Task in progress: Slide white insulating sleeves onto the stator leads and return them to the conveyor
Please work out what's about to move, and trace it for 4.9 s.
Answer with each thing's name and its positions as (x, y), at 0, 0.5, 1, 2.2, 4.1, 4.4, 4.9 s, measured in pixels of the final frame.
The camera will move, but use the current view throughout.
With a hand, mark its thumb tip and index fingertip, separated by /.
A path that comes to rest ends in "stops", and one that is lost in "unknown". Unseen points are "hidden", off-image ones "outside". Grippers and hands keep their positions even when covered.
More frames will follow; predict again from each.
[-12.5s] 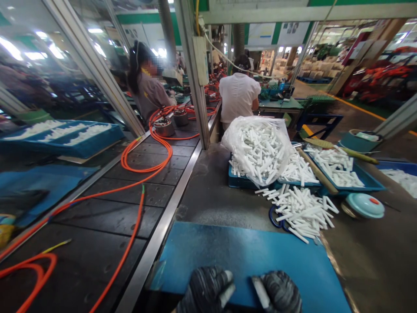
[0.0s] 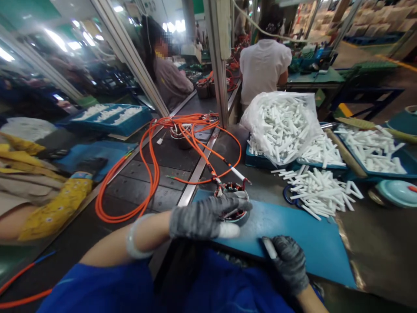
left hand: (235, 224)/(245, 201) (213, 165)/(226, 153) (196, 186)/(200, 172) (230, 184)/(235, 181) (231, 192)/(222, 190) (238, 200)/(232, 193) (236, 199)/(232, 193)
right hand: (269, 238)/(267, 241) (259, 186)/(257, 192) (247, 192)/(247, 189) (241, 185)/(240, 190) (235, 199)/(235, 195) (244, 198)/(241, 200) (248, 197)/(244, 198)

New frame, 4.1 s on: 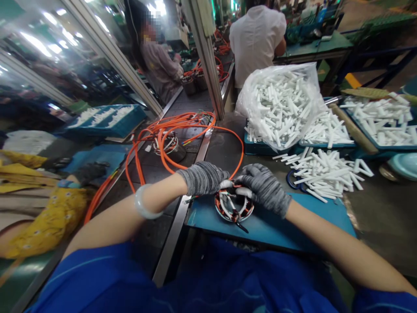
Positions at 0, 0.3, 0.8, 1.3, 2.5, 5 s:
stator with orange cable: (234, 202) (234, 203) (234, 203) (233, 199) (230, 192) (227, 191)
white insulating sleeve: hidden hidden hidden hidden (258, 205) (247, 188)
left hand: (230, 183)/(221, 182) (238, 190)/(232, 184) (236, 190)/(232, 184) (234, 176)/(234, 177) (225, 207)/(234, 195) (215, 218)/(222, 207)
right hand: (235, 190)/(235, 186) (243, 188)/(241, 190) (248, 187)/(244, 188) unknown

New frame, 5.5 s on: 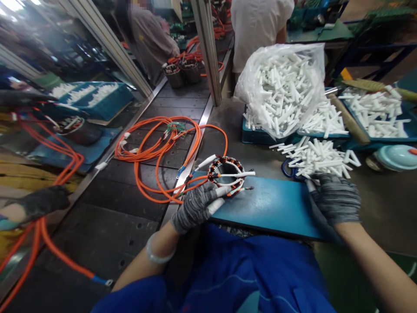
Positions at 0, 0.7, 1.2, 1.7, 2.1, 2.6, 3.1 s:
white insulating sleeve: (309, 177) (264, 185) (259, 190) (256, 182) (266, 185) (258, 196) (243, 240)
right hand: (308, 180)/(311, 177) (266, 187)/(262, 182) (263, 193)/(259, 188) (259, 184)/(255, 178) (261, 189)/(255, 174) (249, 192)/(248, 183) (240, 218)/(235, 220)

